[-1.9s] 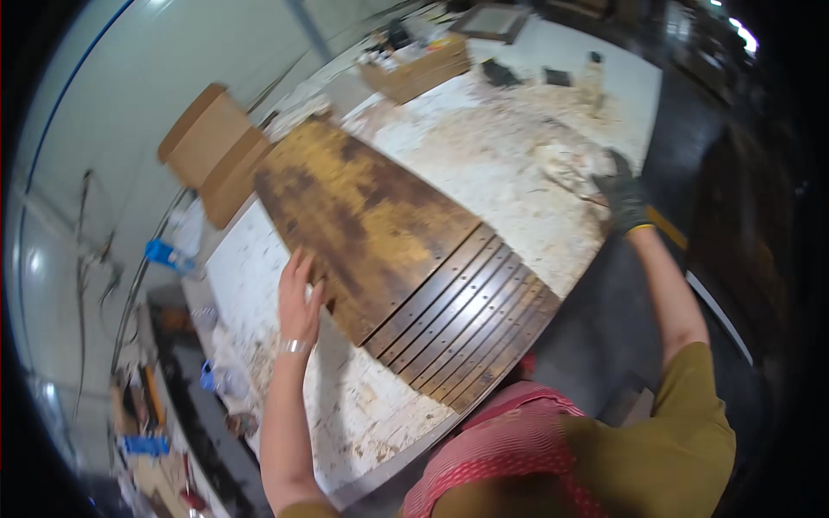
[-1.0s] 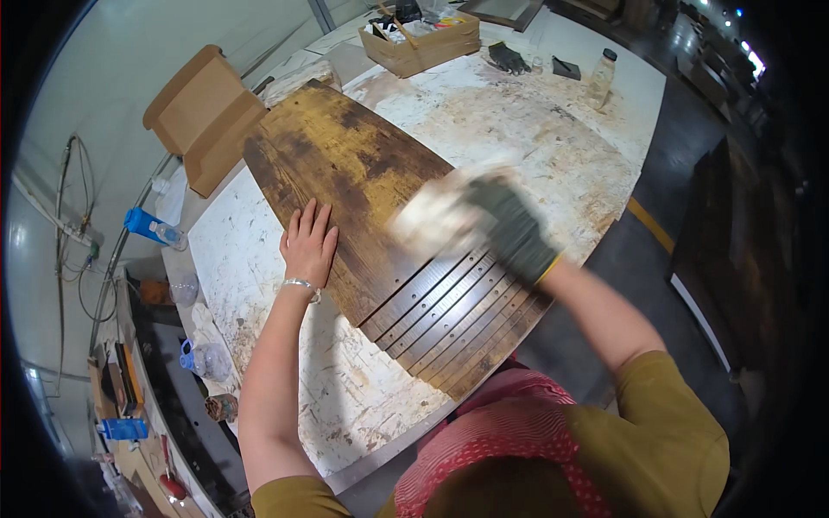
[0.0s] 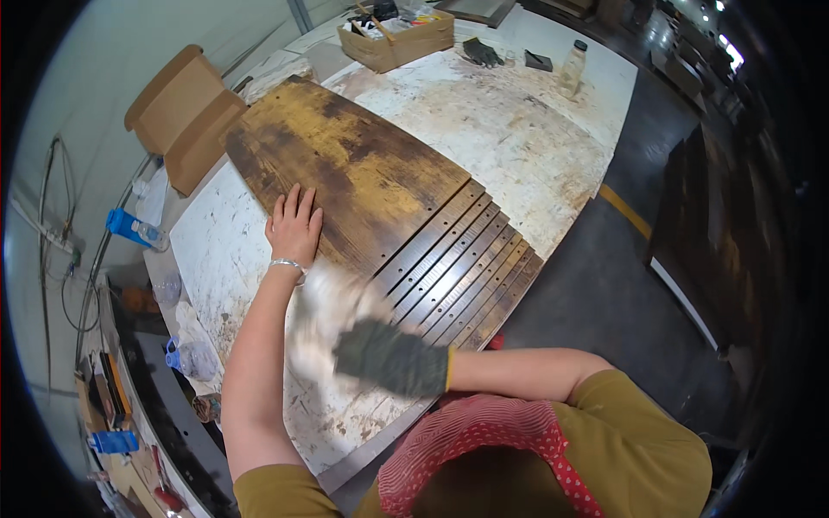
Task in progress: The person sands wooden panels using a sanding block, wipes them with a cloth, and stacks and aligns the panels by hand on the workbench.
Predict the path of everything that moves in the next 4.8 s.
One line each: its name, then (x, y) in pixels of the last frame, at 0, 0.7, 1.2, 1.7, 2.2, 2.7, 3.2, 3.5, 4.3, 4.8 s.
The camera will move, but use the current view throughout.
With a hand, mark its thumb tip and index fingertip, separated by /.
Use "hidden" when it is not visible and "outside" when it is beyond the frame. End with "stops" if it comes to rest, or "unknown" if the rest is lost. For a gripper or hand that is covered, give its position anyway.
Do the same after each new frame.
stained white cloth: (330, 321) (460, 221) (476, 256) (450, 259) (398, 327) (450, 300) (494, 279) (526, 249) (497, 314) (516, 332)
right hand: (368, 360)/(353, 350) (490, 248)/(473, 237) (456, 298)/(447, 289) (464, 293)/(457, 269) (444, 321)/(427, 299) (471, 333)/(453, 316) (506, 312)/(492, 303) (536, 287)/(523, 273) (514, 340)/(507, 321) (526, 348)/(520, 335)

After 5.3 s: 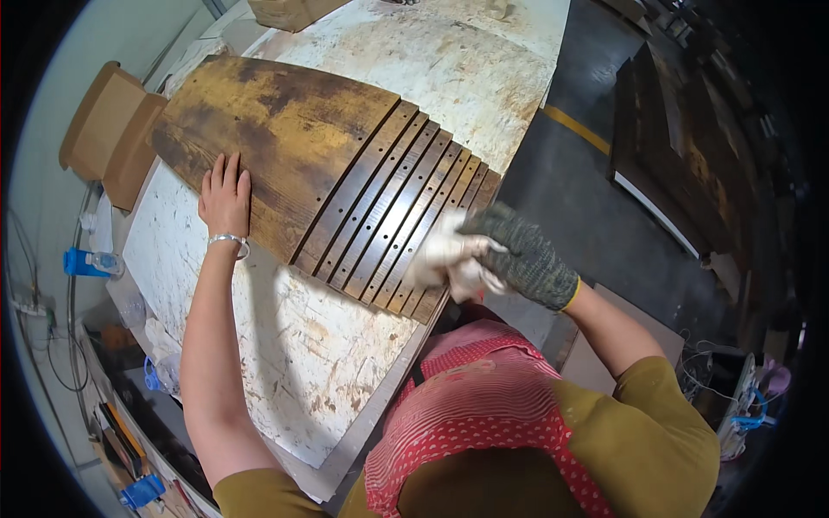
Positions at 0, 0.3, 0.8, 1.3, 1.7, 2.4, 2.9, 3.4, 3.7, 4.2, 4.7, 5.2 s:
stained white cloth: (451, 255) (490, 178) (527, 150) (458, 95) (320, 138) (459, 45) stops
stack of brown wooden panels: (313, 175) (313, 175) (313, 175) (313, 175) (313, 175) (294, 148) (284, 140) (297, 146) (289, 149) (297, 147) (291, 145) (302, 139)
left hand: (243, 176)/(232, 157) (241, 179)/(230, 159) (244, 176)/(233, 156) (250, 181)/(239, 160) (243, 189)/(232, 167) (234, 222)/(244, 227) (291, 254)/(268, 259) (330, 281)/(298, 287) (306, 270)/(295, 277) (217, 261)/(224, 258) (167, 160)/(161, 166) (173, 139)/(176, 143)
right hand: (465, 271)/(458, 253) (485, 207)/(481, 199) (512, 168)/(508, 158) (447, 125)/(440, 121) (373, 141)/(357, 125) (317, 97)/(318, 82) (358, 112)/(345, 92) (400, 130)/(386, 106) (365, 114)/(359, 100) (413, 112)/(405, 90) (486, 123)/(477, 109) (512, 115)/(502, 115)

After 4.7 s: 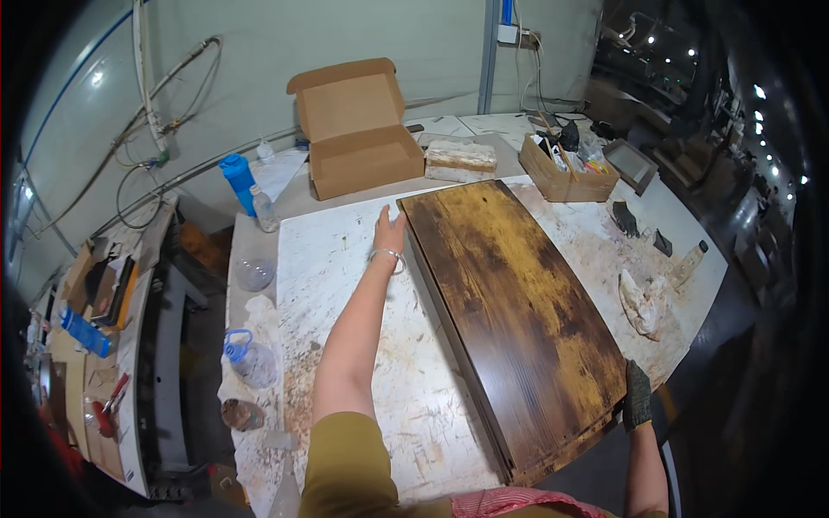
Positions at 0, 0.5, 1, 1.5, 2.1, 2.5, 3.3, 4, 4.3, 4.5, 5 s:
stack of brown wooden panels: (516, 311) (515, 305) (520, 317) (519, 314) (543, 345) (540, 361) (546, 377) (556, 355) (564, 354) (562, 349) (580, 343)
left hand: (402, 213)/(387, 206) (412, 196)/(407, 198) (422, 212)/(420, 215) (407, 213)/(415, 235) (381, 214)/(397, 224) (393, 216)/(402, 222) (394, 242)/(397, 248) (343, 315)/(352, 316) (337, 391)/(346, 385) (340, 449)/(348, 438) (328, 412)/(335, 416)
right hand: (627, 378)/(627, 363) (645, 381)/(637, 374) (658, 383)/(638, 384) (662, 383)/(644, 381) (635, 430)/(624, 426) (551, 471)/(551, 470) (571, 446)/(567, 448) (611, 374)/(608, 373) (614, 343)/(610, 338) (611, 323)/(607, 321) (632, 301)/(625, 301)

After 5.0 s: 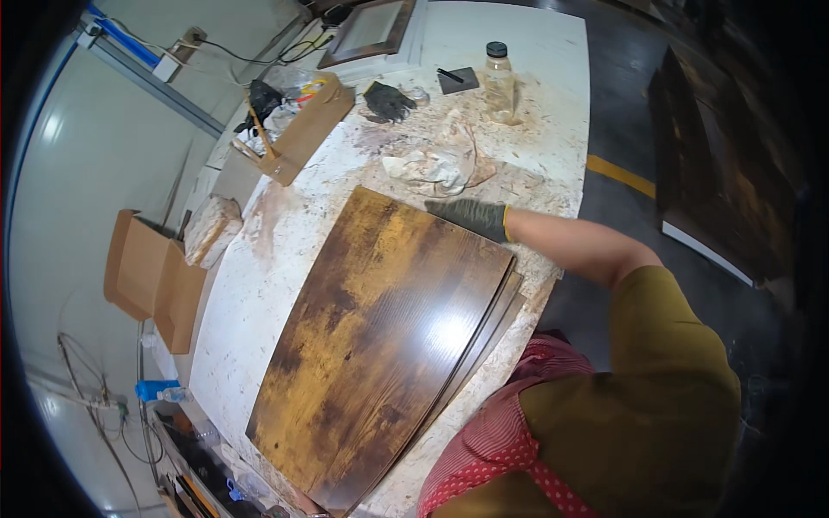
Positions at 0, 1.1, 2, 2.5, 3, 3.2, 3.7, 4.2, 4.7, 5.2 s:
stack of brown wooden panels: (382, 343) (386, 351) (370, 347) (360, 356) (369, 373) (359, 386) (359, 370) (370, 355) (356, 367) (352, 375)
left hand: (291, 492)/(302, 486) (260, 463)/(281, 464) (271, 463)/(286, 444) (298, 471)/(318, 449) (315, 482)/(332, 464) (329, 502)/(321, 478) (324, 480)/(317, 476) (342, 509)/(330, 501) (354, 503)/(337, 502) (357, 504)/(326, 504)
right hand: (432, 221)/(428, 223) (522, 314)/(512, 274) (420, 204)/(410, 215) (430, 180)/(420, 189) (445, 174)/(430, 186) (462, 191)/(440, 188) (430, 204)/(427, 190) (449, 225)/(446, 208) (479, 240)/(463, 206) (490, 248)/(459, 201)

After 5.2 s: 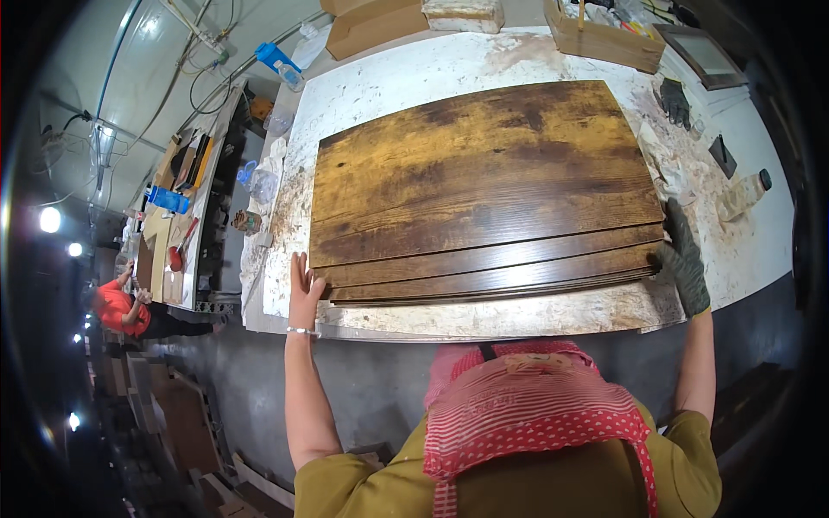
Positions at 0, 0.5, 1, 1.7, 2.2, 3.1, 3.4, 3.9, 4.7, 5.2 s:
stack of brown wooden panels: (482, 192) (502, 192) (504, 192) (484, 195) (486, 194) (495, 194) (488, 189) (486, 188) (496, 189) (493, 188)
left hand: (324, 280)/(303, 253) (300, 274)/(302, 268) (294, 264)/(293, 261) (324, 293)/(319, 281) (329, 296)/(319, 281) (321, 276)/(311, 270) (343, 301)/(332, 281) (340, 289)/(330, 281) (335, 298)/(322, 286) (337, 293)/(319, 281)
right hand: (654, 251)/(665, 205) (641, 231)/(652, 207) (647, 250)/(660, 225) (645, 263)/(660, 231) (645, 263)/(656, 239) (634, 247)/(646, 234) (640, 278)/(654, 248) (642, 265)/(650, 250) (629, 280)/(642, 259) (627, 279)/(636, 262)

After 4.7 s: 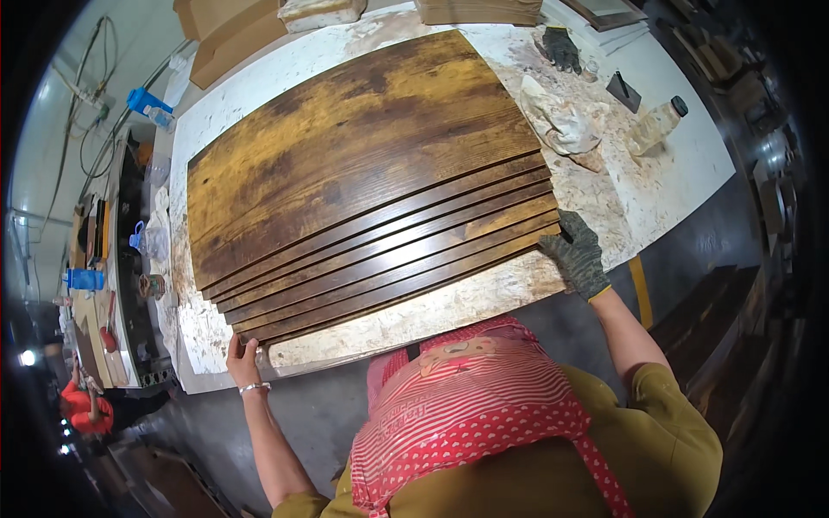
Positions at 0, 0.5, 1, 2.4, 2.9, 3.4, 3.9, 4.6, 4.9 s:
stack of brown wooden panels: (369, 188) (364, 188) (357, 187) (364, 181) (369, 178) (359, 175) (373, 176) stops
left hand: (251, 341)/(236, 332) (250, 336)/(232, 328) (267, 338)/(248, 324) (248, 328)/(235, 319) (246, 313)/(242, 311) (246, 313)/(238, 310) (342, 315)/(337, 298) (465, 286)/(477, 266) (465, 287)/(478, 268)
right hand: (539, 244)/(549, 218) (537, 243)/(543, 223) (546, 242)/(548, 217) (534, 236)/(537, 217) (546, 225)/(535, 217) (536, 211)/(535, 209) (527, 217)/(541, 200) (527, 218)/(537, 211) (526, 215)/(540, 218)

